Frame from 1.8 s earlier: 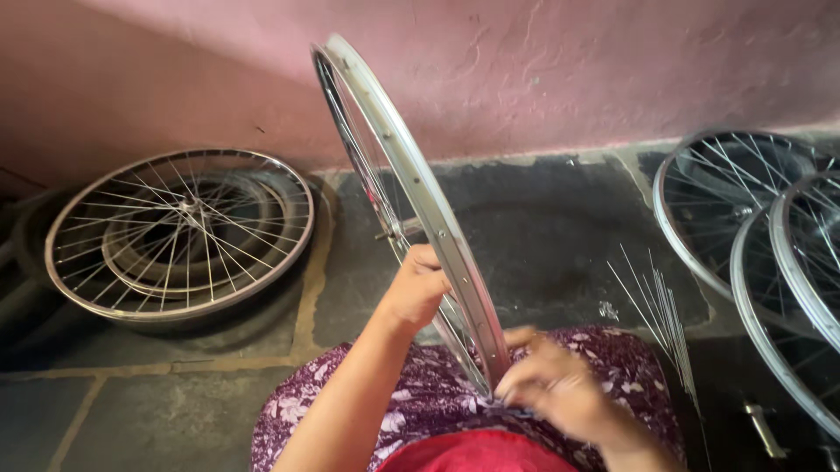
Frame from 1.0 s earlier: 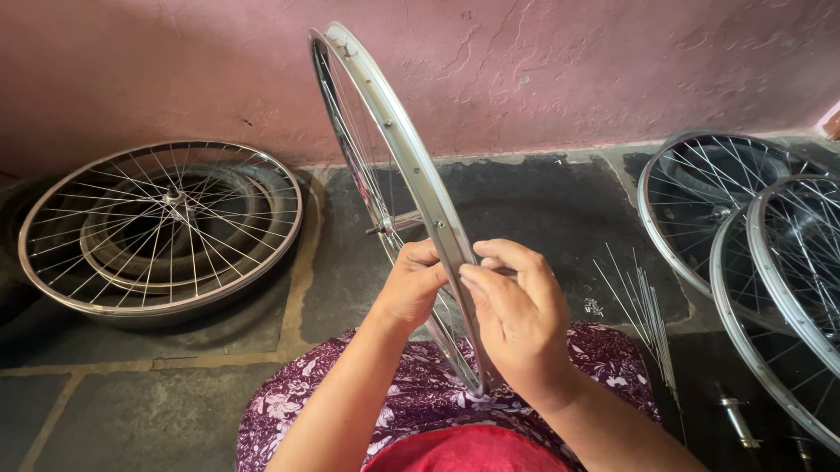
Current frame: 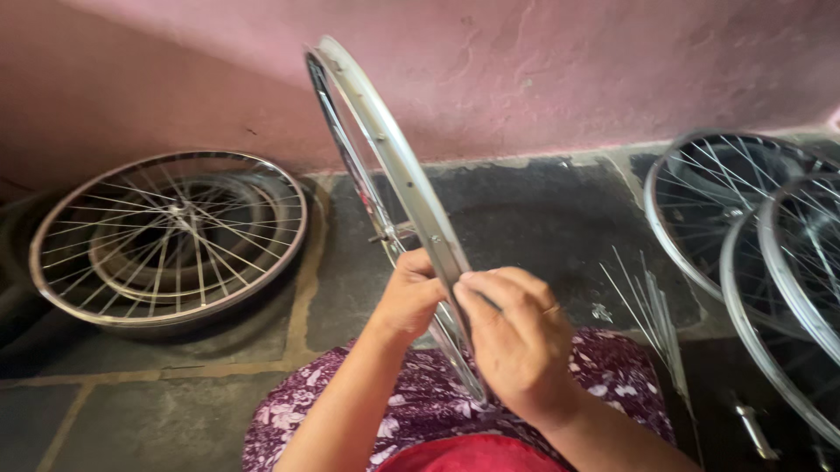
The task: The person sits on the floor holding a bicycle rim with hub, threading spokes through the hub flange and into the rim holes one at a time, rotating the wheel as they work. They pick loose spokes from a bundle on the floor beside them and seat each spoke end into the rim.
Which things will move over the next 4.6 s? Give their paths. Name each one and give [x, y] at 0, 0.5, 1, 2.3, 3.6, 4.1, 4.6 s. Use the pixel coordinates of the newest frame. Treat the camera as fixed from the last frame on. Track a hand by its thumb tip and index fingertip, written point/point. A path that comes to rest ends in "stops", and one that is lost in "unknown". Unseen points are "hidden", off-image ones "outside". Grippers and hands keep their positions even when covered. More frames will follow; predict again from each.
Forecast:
left hand: [458, 280]/[460, 270] [451, 278]/[470, 273] [465, 318]/[474, 271] [485, 327]/[500, 308] [492, 354]/[499, 297] [509, 362]/[510, 302] [512, 364]/[517, 307]
right hand: [464, 298]/[460, 283] [467, 301]/[460, 280] [470, 312]/[462, 283] [370, 181]/[378, 82] [509, 337]/[496, 323] [513, 335]/[512, 320] [520, 345]/[513, 332]

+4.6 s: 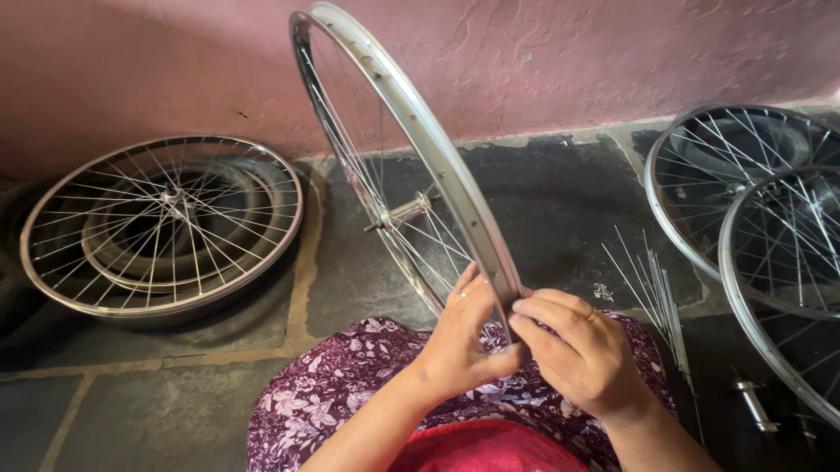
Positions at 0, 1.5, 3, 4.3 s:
partly laced bicycle wheel: [406, 203] [409, 200] [406, 200] [384, 190]
left hand: [517, 348]/[522, 291] [513, 354]/[525, 295] [505, 313]/[513, 306] [391, 237]/[352, 185]
right hand: [525, 329]/[519, 316] [511, 338]/[511, 321] [517, 327]/[522, 298] [424, 386]/[422, 349]

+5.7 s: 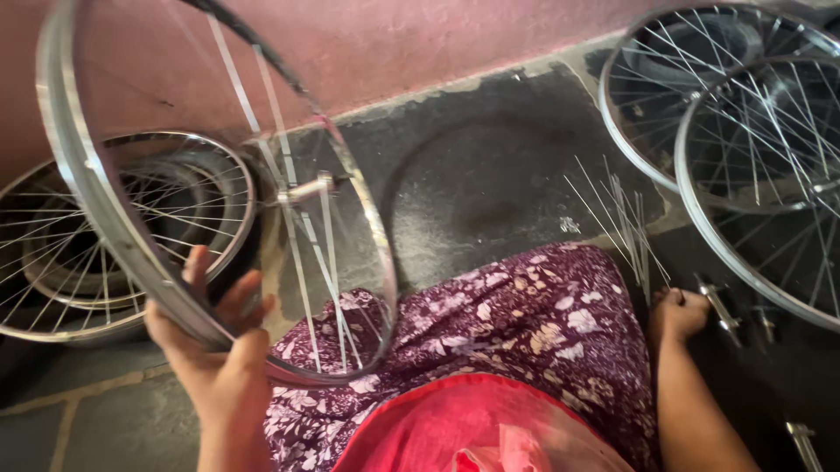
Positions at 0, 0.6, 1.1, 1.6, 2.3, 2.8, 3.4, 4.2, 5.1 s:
partly laced bicycle wheel: [243, 184] [315, 175] [315, 153] [298, 153] [308, 152] [332, 149] [345, 162] [318, 172] [311, 183]
thin metal spoke: hidden hidden [591, 99] [453, 150] [442, 154] [323, 168] [313, 158] [282, 167] [282, 134]
left hand: [253, 328]/[159, 277] [294, 327]/[232, 252] [252, 280]/[203, 205] [222, 279]/[172, 200] [234, 282]/[182, 202] [274, 270]/[227, 181] [282, 165]/[299, 168] [220, 163]/[216, 166] [237, 110]/[252, 115]
right hand: [678, 273]/[677, 274] [707, 245]/[708, 244] [719, 129]/[708, 139] [563, 132]/[562, 134] [528, 138]/[525, 142] [426, 171]/[427, 145] [414, 176]/[411, 153] [405, 186]/[405, 160] [403, 192]/[402, 163]

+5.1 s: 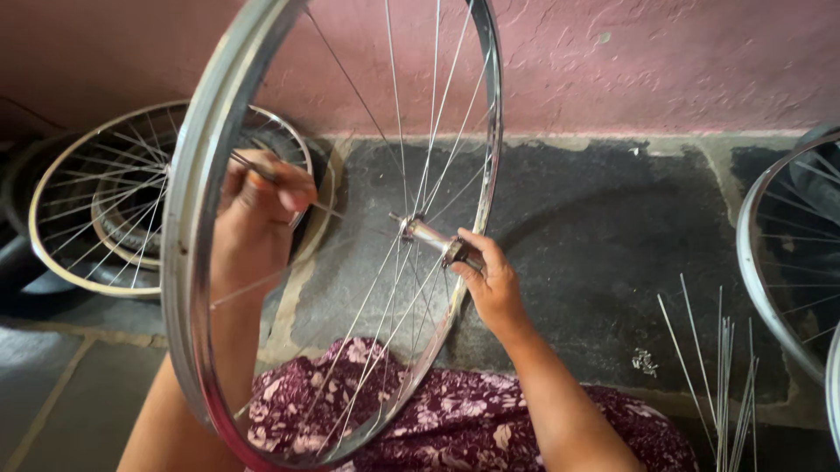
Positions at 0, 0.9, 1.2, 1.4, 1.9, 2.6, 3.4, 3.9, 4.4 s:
partly laced bicycle wheel: [354, 226] [379, 223] [381, 216] [368, 205] [348, 197] [370, 227] [370, 269] [422, 250] [402, 247]
thin metal spoke: [312, 203] [318, 252] [328, 239] hidden hidden hidden hidden hidden hidden
small spoke nipple: hidden hidden hidden hidden hidden [638, 375] outside outside outside
left hand: [266, 166]/[282, 175] [239, 375]/[252, 338] [242, 300]/[260, 250] [245, 278]/[272, 234] [242, 292]/[267, 229] [323, 352]/[332, 289] [374, 404]/[433, 378] [469, 383]/[482, 370] [460, 377]/[470, 372]
right hand: [452, 266]/[462, 233] [479, 273]/[482, 234] [603, 301]/[611, 269] [665, 385]/[681, 363] [642, 360]/[652, 359] [642, 388]/[642, 368] outside outside outside

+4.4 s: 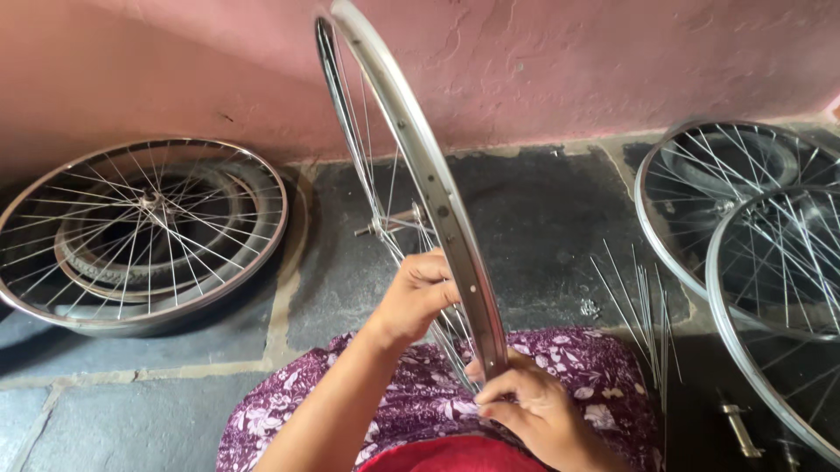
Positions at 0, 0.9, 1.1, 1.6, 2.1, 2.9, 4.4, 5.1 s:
left hand: [469, 294]/[475, 291] [480, 283]/[487, 278] [481, 283]/[488, 279] [475, 288]/[486, 280] [488, 301]/[499, 304] [481, 311]/[491, 291] [471, 306]/[483, 307] [468, 312]/[476, 304]
right hand: [478, 413]/[481, 401] [501, 297]/[495, 278] [498, 295]/[498, 279] [495, 311]/[487, 296] [495, 334]/[499, 311] [506, 358]/[537, 307] unknown

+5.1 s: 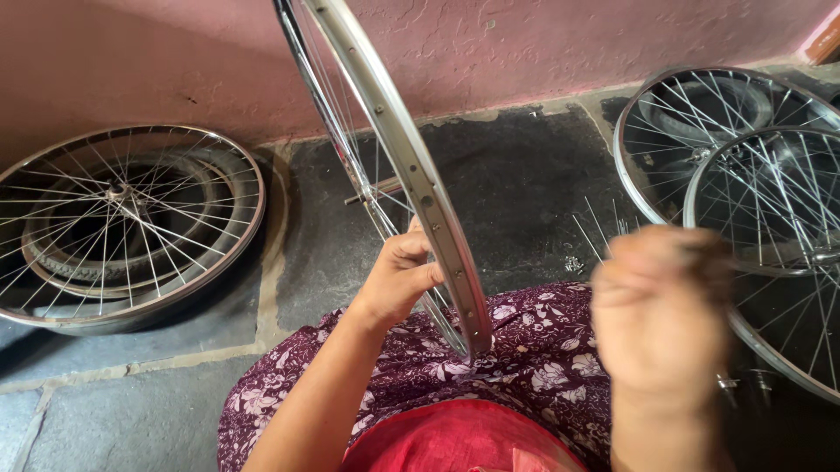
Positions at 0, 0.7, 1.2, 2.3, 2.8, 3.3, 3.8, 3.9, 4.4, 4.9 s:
partly laced bicycle wheel: [387, 177] [390, 179] [392, 178] [403, 179] [412, 188] stops
left hand: [450, 273]/[458, 264] [455, 270]/[466, 262] [451, 273]/[460, 268] [468, 266]/[468, 256] [478, 259]/[482, 249] [471, 257]/[475, 252] [479, 262]/[486, 257] [480, 261]/[488, 256] [474, 259]/[486, 257] [471, 261]/[481, 256]
right hand: [676, 263]/[690, 253] [612, 232]/[555, 213] outside [457, 471]/[434, 412] [458, 415]/[433, 388] outside/[252, 468] [489, 295]/[369, 285] [488, 296]/[371, 289] outside/[388, 456] [540, 415]/[440, 297]

